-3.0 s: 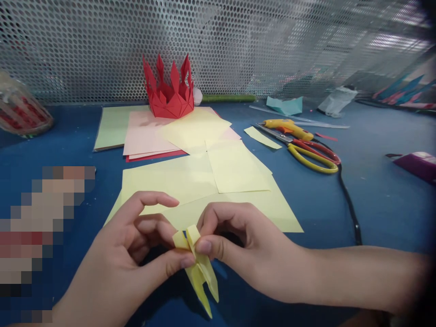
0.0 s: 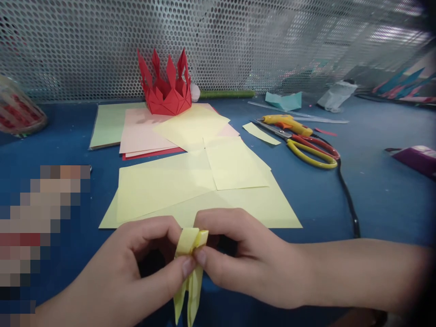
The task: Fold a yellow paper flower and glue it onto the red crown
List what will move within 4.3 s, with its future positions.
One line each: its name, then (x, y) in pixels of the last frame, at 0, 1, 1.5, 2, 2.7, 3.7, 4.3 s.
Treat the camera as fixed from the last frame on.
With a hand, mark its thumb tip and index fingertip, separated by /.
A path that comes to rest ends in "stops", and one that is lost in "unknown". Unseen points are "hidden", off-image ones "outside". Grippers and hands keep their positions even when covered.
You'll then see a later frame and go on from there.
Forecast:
folded yellow paper flower: (190, 265) (188, 240) (186, 240) (191, 230) (192, 245) (177, 234) (184, 223)
left hand: (193, 255)/(185, 271) (202, 236)/(193, 239) (194, 230)/(182, 238) (194, 221)/(185, 226) (195, 228)/(182, 244) unknown
right hand: (192, 263)/(223, 262) (187, 219)/(205, 233) (193, 207)/(205, 216) (197, 203)/(201, 218) (179, 232)/(197, 235) (175, 263)/(191, 241) (192, 213)/(189, 203)

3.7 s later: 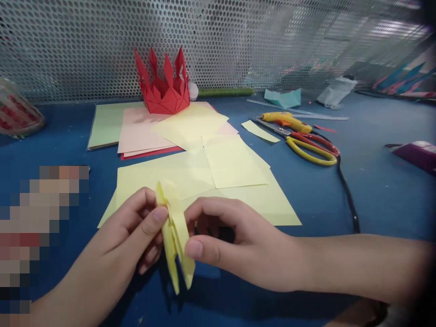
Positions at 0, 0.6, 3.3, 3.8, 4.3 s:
folded yellow paper flower: (174, 233) (181, 222) (194, 242) (199, 245) (198, 245)
right hand: (171, 262)/(188, 240) (189, 212)/(187, 202) (209, 236)/(192, 248) (240, 250)/(198, 252) unknown

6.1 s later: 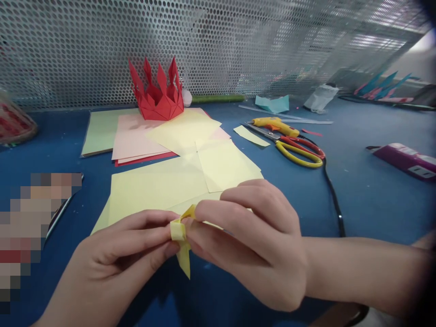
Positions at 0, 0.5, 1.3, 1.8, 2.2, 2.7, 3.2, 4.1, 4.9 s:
folded yellow paper flower: (181, 234) (177, 223) (165, 230) (162, 235) (163, 241) (169, 245) (171, 255) (169, 263) (170, 261)
left hand: (177, 240)/(187, 232) (174, 225)/(180, 210) (163, 210)/(164, 207) (164, 207)/(163, 201) (168, 218)/(167, 212) (174, 234)/(178, 208) (179, 247)/(181, 223) (177, 249)/(191, 215) (176, 242)/(188, 215)
right hand: (203, 206)/(194, 227) (189, 226)/(184, 226) (186, 241)/(164, 219) (186, 257)/(157, 237) (188, 230)/(189, 226) (171, 269)/(184, 267) (174, 263)/(184, 269) (181, 268)/(193, 287) (178, 262)/(206, 287)

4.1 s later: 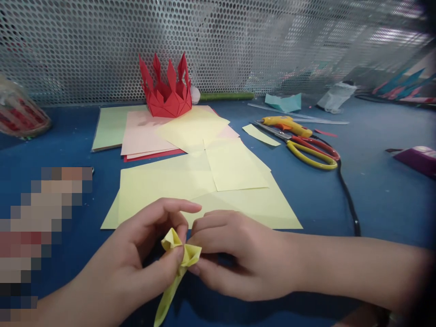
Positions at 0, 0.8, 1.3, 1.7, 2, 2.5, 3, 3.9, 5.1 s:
folded yellow paper flower: (179, 260) (181, 258) (182, 258) (184, 257) (184, 257) (183, 259) (181, 264) (187, 252) (190, 255)
left hand: (187, 245)/(202, 212) (186, 238)/(199, 213) (179, 230)/(187, 201) (188, 231)/(183, 231) (193, 233)/(185, 252) (189, 229)/(176, 256) (188, 231)/(175, 248) (192, 248)/(190, 242) (197, 249)/(195, 243)
right hand: (191, 265)/(203, 285) (190, 259)/(217, 286) (195, 259)/(238, 279) (197, 257)/(232, 280) (196, 256)/(232, 279) (192, 263)/(213, 288) (186, 272)/(213, 283) (183, 243)/(214, 250) (186, 245)/(211, 258)

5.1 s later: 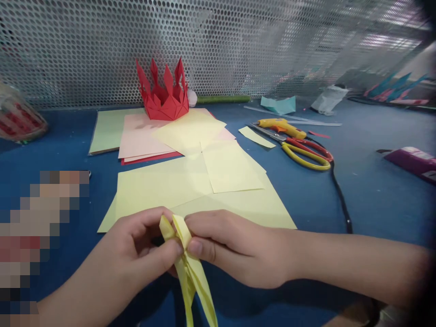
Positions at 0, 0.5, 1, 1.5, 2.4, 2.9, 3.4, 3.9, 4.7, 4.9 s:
folded yellow paper flower: (186, 257) (183, 256) (188, 250) (191, 250) (183, 223) (181, 227) (180, 226) (158, 217) (158, 208) (155, 208)
yellow hot glue gun: (277, 125) (277, 125) (277, 125) (277, 125) (277, 125) (277, 125) (277, 125) (275, 122) (292, 108) (284, 110)
left hand: (193, 251)/(191, 246) (197, 252)/(196, 241) (200, 232)/(192, 226) (199, 248)/(194, 250) (187, 220)/(179, 219) (179, 208)/(180, 215) (181, 220)/(177, 224) (165, 207)/(153, 206) (160, 201)/(155, 199) (153, 203)/(150, 191)
right hand: (182, 247)/(207, 259) (179, 270)/(212, 264) (177, 243)/(196, 272) (174, 240)/(203, 251) (176, 225)/(190, 220) (172, 232)/(188, 212) (172, 234)/(195, 221) (268, 122)/(270, 125) (289, 125)/(292, 122) (289, 116)/(288, 115)

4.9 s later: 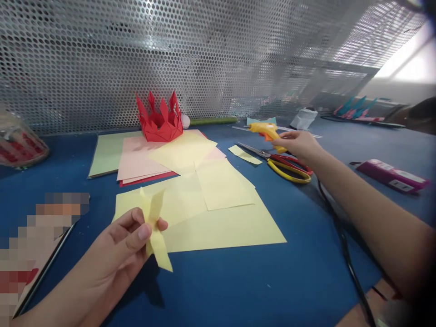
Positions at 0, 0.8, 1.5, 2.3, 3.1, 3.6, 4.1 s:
yellow hot glue gun: (266, 132) (231, 144) (216, 184) (214, 178) (216, 179) (216, 187) (215, 192)
left hand: (153, 224)/(150, 212) (150, 216)/(151, 220) (156, 219)/(151, 228) (159, 217)/(153, 226) (159, 217)/(153, 224) (161, 217)/(153, 226) (162, 217)/(157, 221)
right hand: (271, 136)/(270, 135) (225, 164)/(227, 162) (215, 199)/(218, 192) (216, 194)/(221, 193) (217, 193)/(221, 188) (215, 197)/(217, 191) (213, 200)/(216, 195)

